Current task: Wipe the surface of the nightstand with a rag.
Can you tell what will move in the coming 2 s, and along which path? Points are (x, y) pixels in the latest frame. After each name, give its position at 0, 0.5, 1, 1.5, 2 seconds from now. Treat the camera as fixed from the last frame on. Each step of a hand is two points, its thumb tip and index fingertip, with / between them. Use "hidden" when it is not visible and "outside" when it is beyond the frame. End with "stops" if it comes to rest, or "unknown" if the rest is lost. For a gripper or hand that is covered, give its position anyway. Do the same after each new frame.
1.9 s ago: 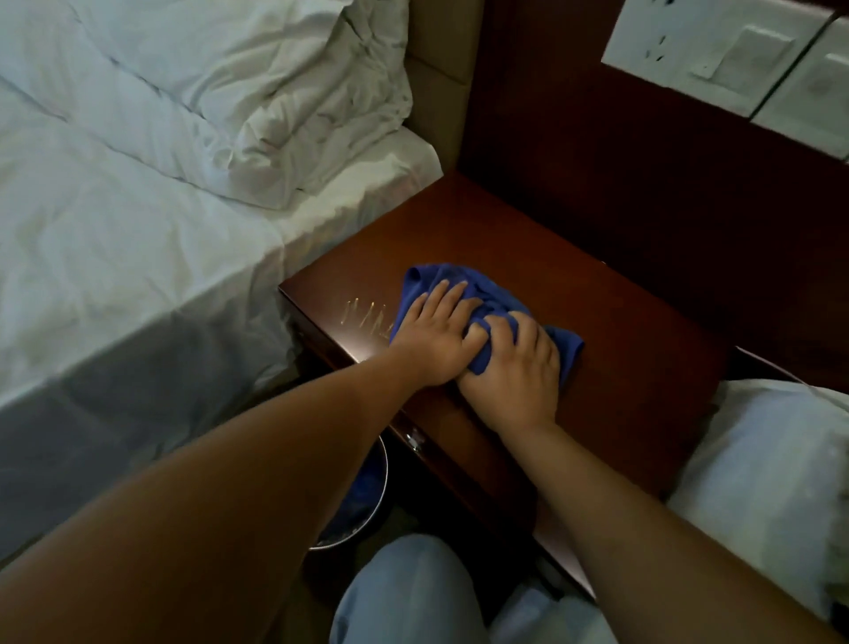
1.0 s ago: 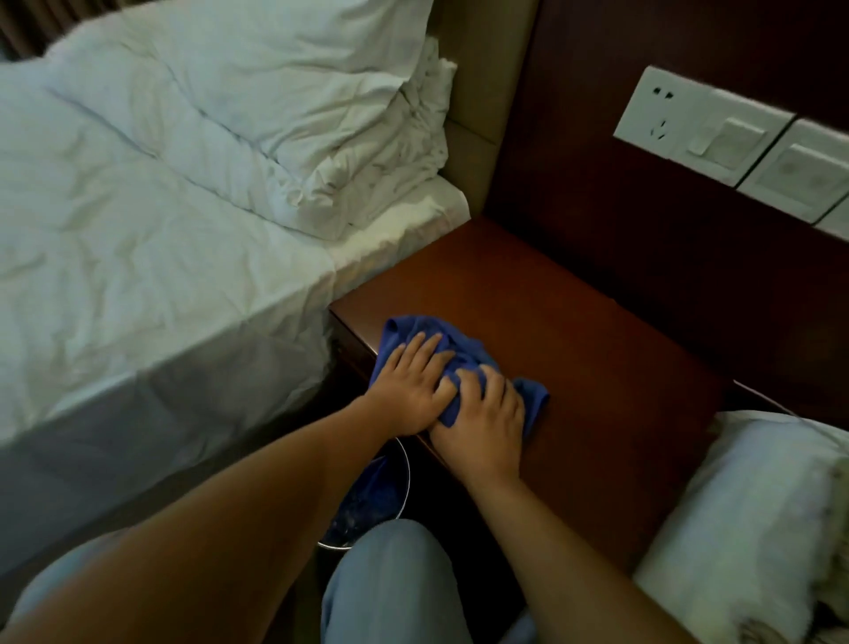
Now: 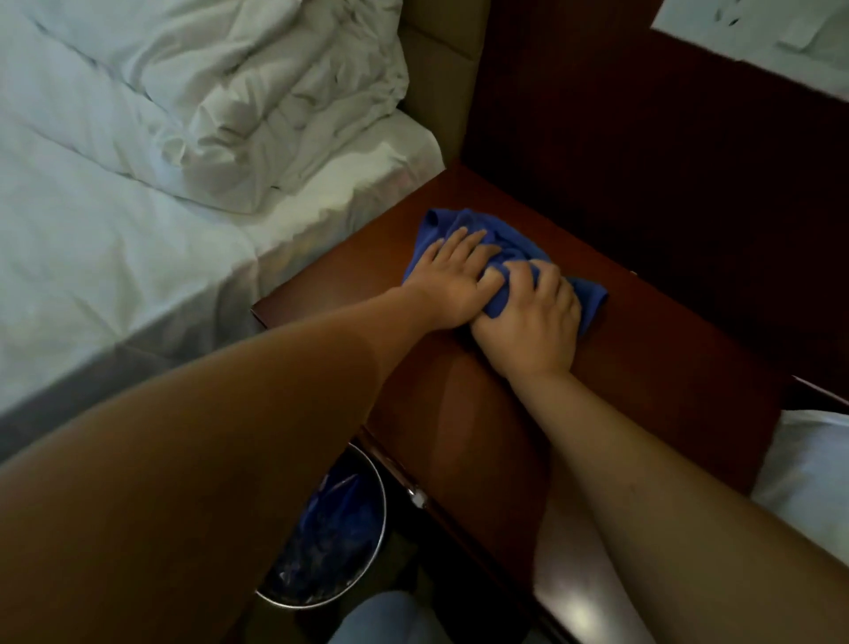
blue rag: (504, 259) (349, 297) (437, 461) (355, 384) (286, 321)
left hand: (497, 271)/(490, 245) (337, 317)/(336, 290) (424, 480)/(407, 422) (334, 390)/(291, 363) (247, 356)/(266, 345)
right hand: (487, 291)/(514, 275) (335, 358)/(366, 322) (417, 560)/(433, 474) (348, 451)/(349, 385) (277, 394)/(248, 342)

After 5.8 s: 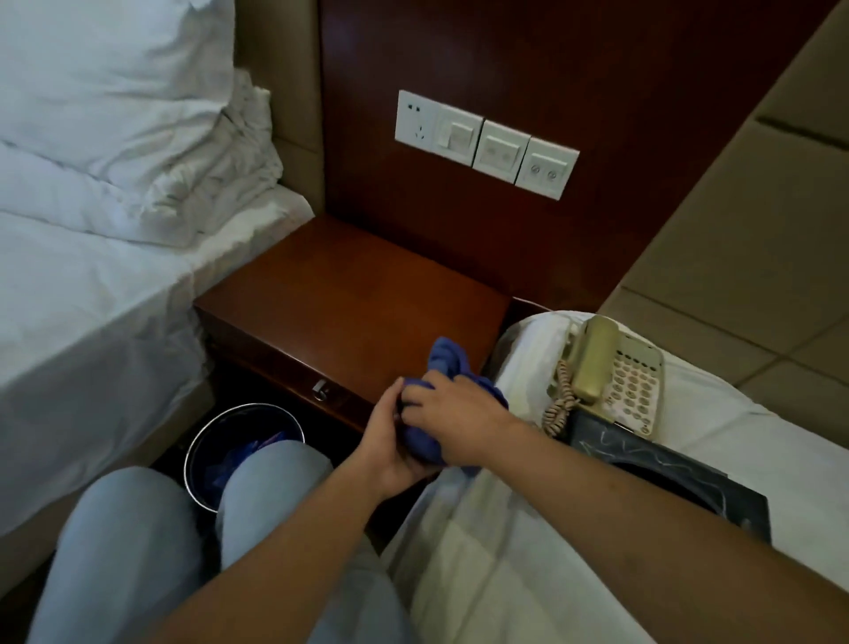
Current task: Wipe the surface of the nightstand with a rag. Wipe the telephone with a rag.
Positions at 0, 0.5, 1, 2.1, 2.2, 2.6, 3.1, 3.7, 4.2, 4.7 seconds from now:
blue rag: (448, 398) (492, 377) (657, 353) (683, 362) (682, 350) (593, 315) (457, 280) (377, 273) (375, 278) (389, 291)
beige corded telephone: (613, 378) (613, 378) (613, 378) (622, 342) (618, 321) (476, 295) (394, 336) (391, 351) (371, 361) (371, 357)
right hand: (436, 437)/(404, 419) (456, 385)/(468, 327) (648, 353)/(657, 325) (676, 362)/(685, 343) (675, 349)/(689, 326) (587, 315)/(605, 285) (444, 289)/(452, 237) (361, 315)/(368, 288) (350, 314)/(365, 289) (379, 301)/(388, 282)

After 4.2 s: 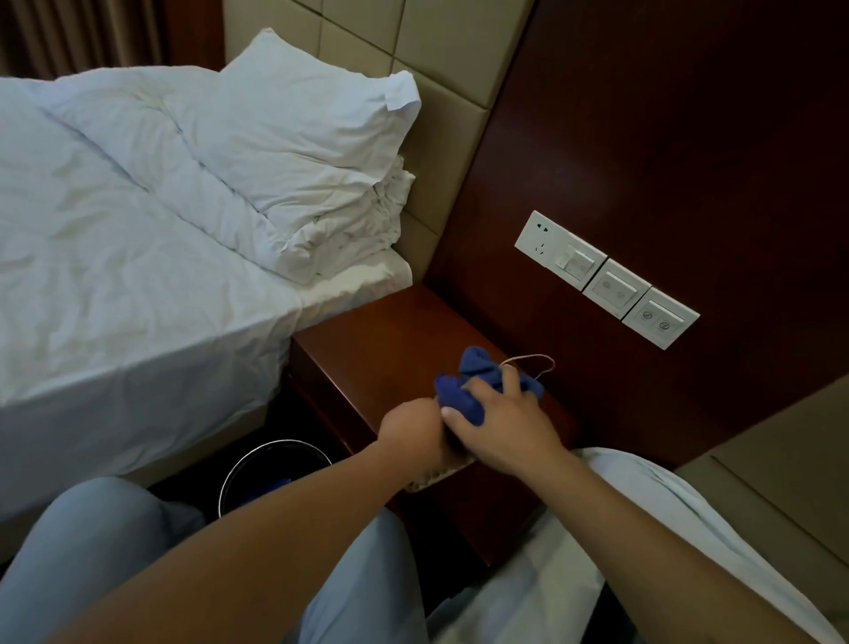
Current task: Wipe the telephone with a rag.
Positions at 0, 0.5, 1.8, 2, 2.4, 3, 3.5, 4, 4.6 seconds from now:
blue rag: (480, 382) (487, 396) (521, 385) (481, 402) (480, 417) (485, 362) (503, 401) (465, 372) (485, 427)
beige corded telephone: (448, 458) (453, 455) (461, 416) (451, 425) (453, 423) (451, 430) (428, 420) (418, 417) (433, 422)
left hand: (469, 443)/(448, 427) (474, 440)/(454, 386) (458, 452)/(444, 405) (457, 438)/(441, 406) (444, 454)/(438, 408) (458, 448)/(443, 410) (420, 430)/(408, 414) (403, 435)/(398, 431) (430, 434)/(415, 437)
right hand: (450, 411)/(465, 387) (476, 403)/(486, 386) (505, 377)/(516, 376) (460, 422)/(474, 403) (463, 434)/(476, 414) (470, 379)/(481, 351) (490, 388)/(506, 371) (459, 392)/(460, 367) (480, 433)/(482, 409)

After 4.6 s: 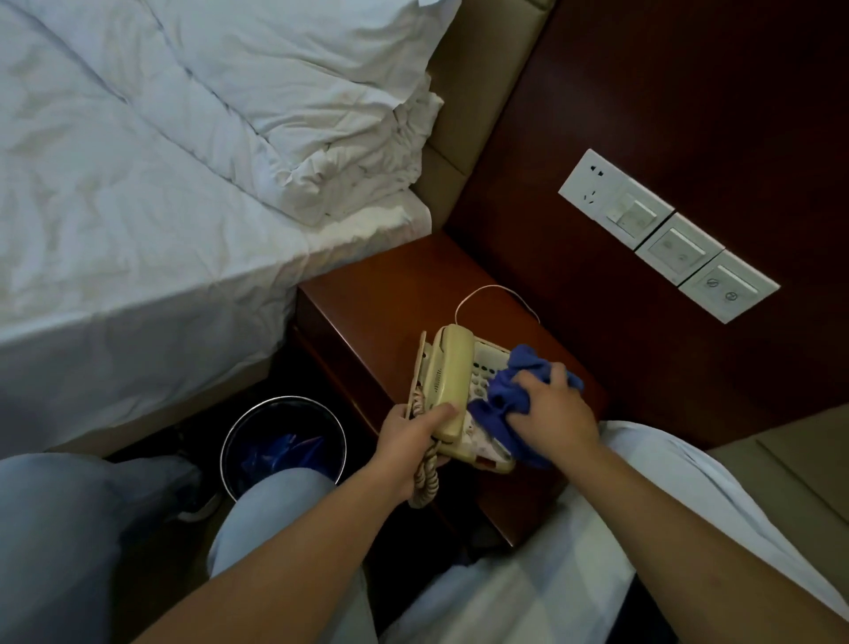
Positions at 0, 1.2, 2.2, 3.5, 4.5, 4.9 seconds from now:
blue rag: (517, 401) (546, 443) (606, 389) (651, 395) (458, 362) (500, 409)
beige corded telephone: (467, 398) (481, 392) (528, 428) (544, 407) (537, 392) (529, 398)
left hand: (456, 408)/(437, 408) (496, 402)/(469, 403) (513, 463)/(492, 420) (508, 435)/(499, 403) (501, 406)/(500, 408) (494, 393)/(494, 409)
right hand: (511, 408)/(514, 381) (516, 497)/(521, 463) (603, 364)/(605, 350) (651, 361)/(637, 363) (575, 412)/(557, 424) unknown

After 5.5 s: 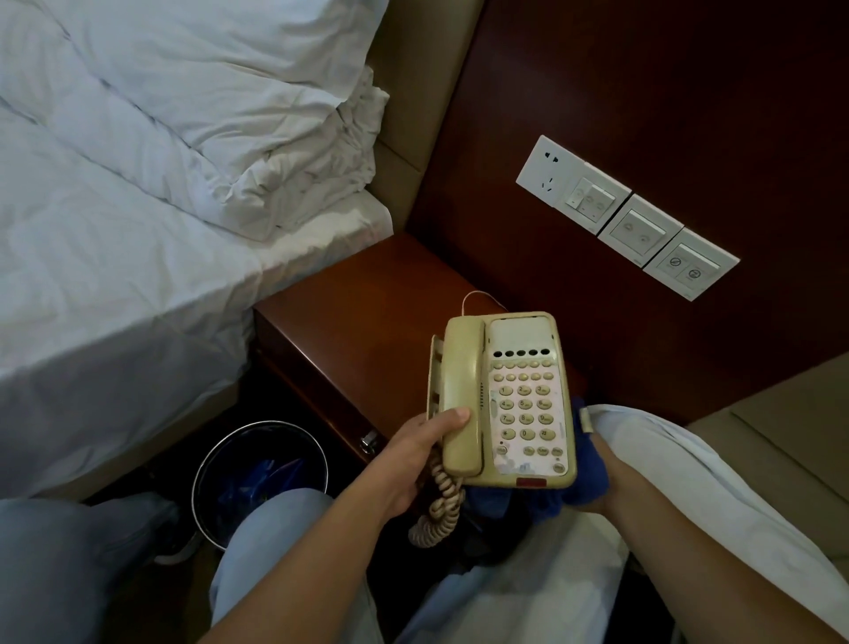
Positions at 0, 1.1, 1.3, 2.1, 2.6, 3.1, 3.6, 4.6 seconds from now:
blue rag: (557, 489) (549, 485) (574, 515) (546, 485) (473, 395) (437, 349) (420, 344) (479, 368)
beige corded telephone: (504, 398) (473, 398) (485, 411) (477, 357) (434, 302) (412, 266) (405, 263) (402, 265)
left hand: (472, 413)/(472, 418) (447, 407)/(454, 411) (458, 422)/(464, 424) (461, 354)/(443, 362) (424, 283)/(416, 300) (401, 241)/(395, 268) (387, 232)/(368, 252) (458, 309)/(424, 324)
right hand: (542, 405)/(524, 429) (531, 424)/(519, 451) (548, 447)/(546, 478) (519, 463)/(543, 461) (446, 362)/(461, 361) (415, 308)/(436, 316) (401, 302)/(420, 305) (465, 331)/(468, 323)

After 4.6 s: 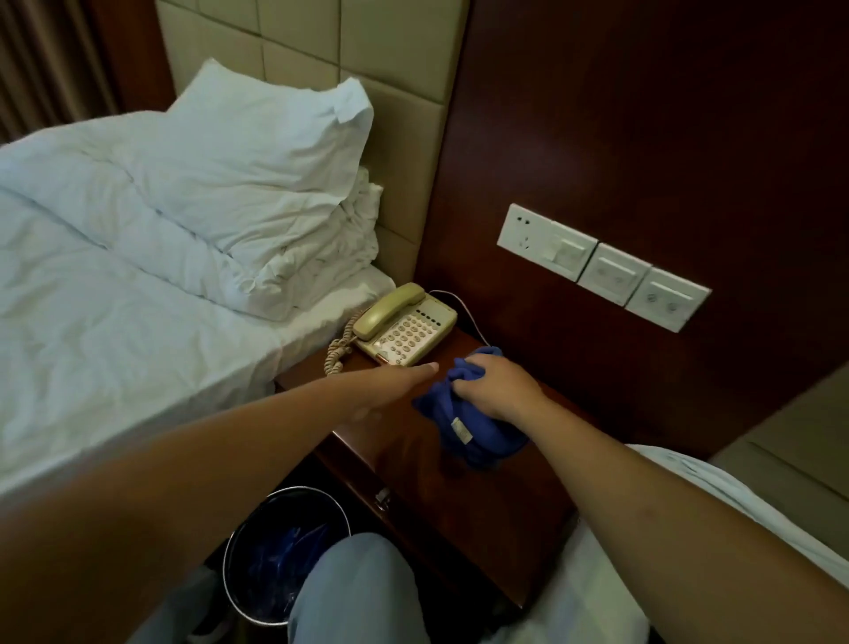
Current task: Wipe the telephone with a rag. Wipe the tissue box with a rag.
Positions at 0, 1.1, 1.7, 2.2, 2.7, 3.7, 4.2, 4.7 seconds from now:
blue rag: (471, 414) (780, 588) outside outside (630, 503) (469, 481) (455, 472) (507, 478)
black tissue box: outside outside outside outside (533, 503) (511, 511) (514, 514) (509, 509)
left hand: (445, 363)/(423, 379) (792, 535)/(783, 589) outside outside (523, 574)/(514, 520) (439, 547)/(419, 448) (433, 536)/(428, 435) (437, 540)/(429, 438)
right hand: (454, 381)/(458, 374) (730, 634)/(759, 545) outside outside (606, 517)/(616, 444) (453, 484)/(451, 450) (445, 461)/(438, 449) (497, 470)/(493, 453)

